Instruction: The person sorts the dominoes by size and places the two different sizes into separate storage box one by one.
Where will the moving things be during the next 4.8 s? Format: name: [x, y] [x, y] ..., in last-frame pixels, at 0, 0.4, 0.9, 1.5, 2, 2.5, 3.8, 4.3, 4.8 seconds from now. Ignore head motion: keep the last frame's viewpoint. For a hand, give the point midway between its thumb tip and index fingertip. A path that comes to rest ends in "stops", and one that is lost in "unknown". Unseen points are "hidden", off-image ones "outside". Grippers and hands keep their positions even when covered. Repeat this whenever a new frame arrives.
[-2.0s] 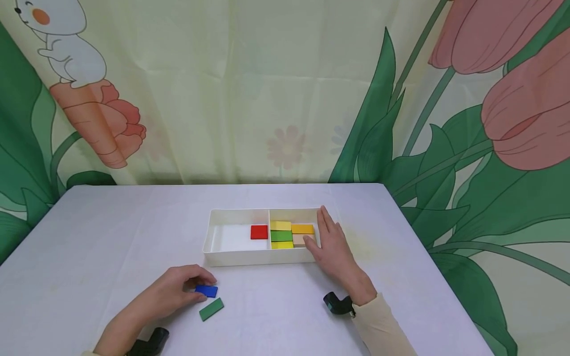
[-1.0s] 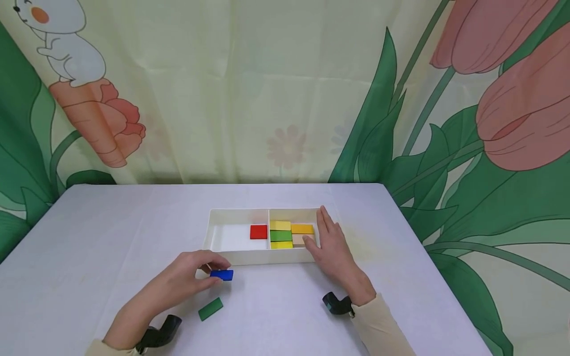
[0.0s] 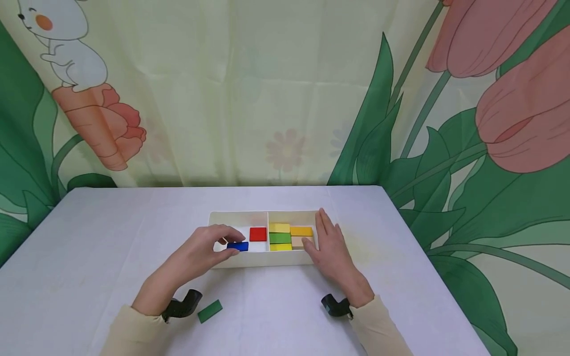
blue domino: [238, 246] [244, 240] [252, 240] [260, 243] stops
left hand: [242, 249] [251, 244] [258, 244] [264, 246] [263, 245] [263, 244] [253, 240] [239, 257] [228, 280]

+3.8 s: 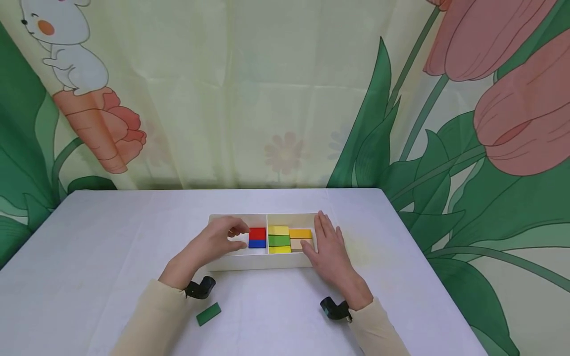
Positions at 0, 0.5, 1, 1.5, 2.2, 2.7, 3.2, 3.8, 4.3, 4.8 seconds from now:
dark green domino: [208, 314] [208, 314] [208, 314] [208, 314] [211, 310] [216, 300] [216, 296] [220, 290] [229, 274] [239, 251]
left hand: [249, 242] [235, 258] [224, 281] [222, 301] [220, 314] [224, 306] [223, 303] [225, 295] [233, 278] [243, 257]

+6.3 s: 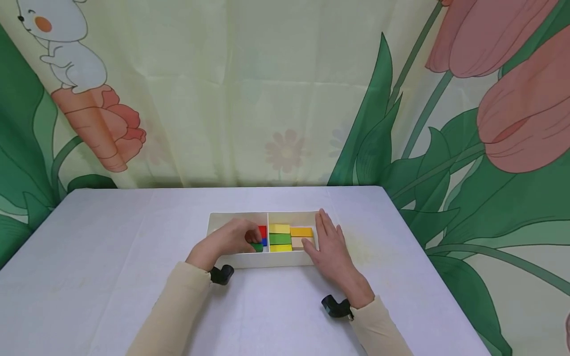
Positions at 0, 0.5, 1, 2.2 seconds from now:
left hand: [259, 250] [261, 249] [262, 248] [231, 232]

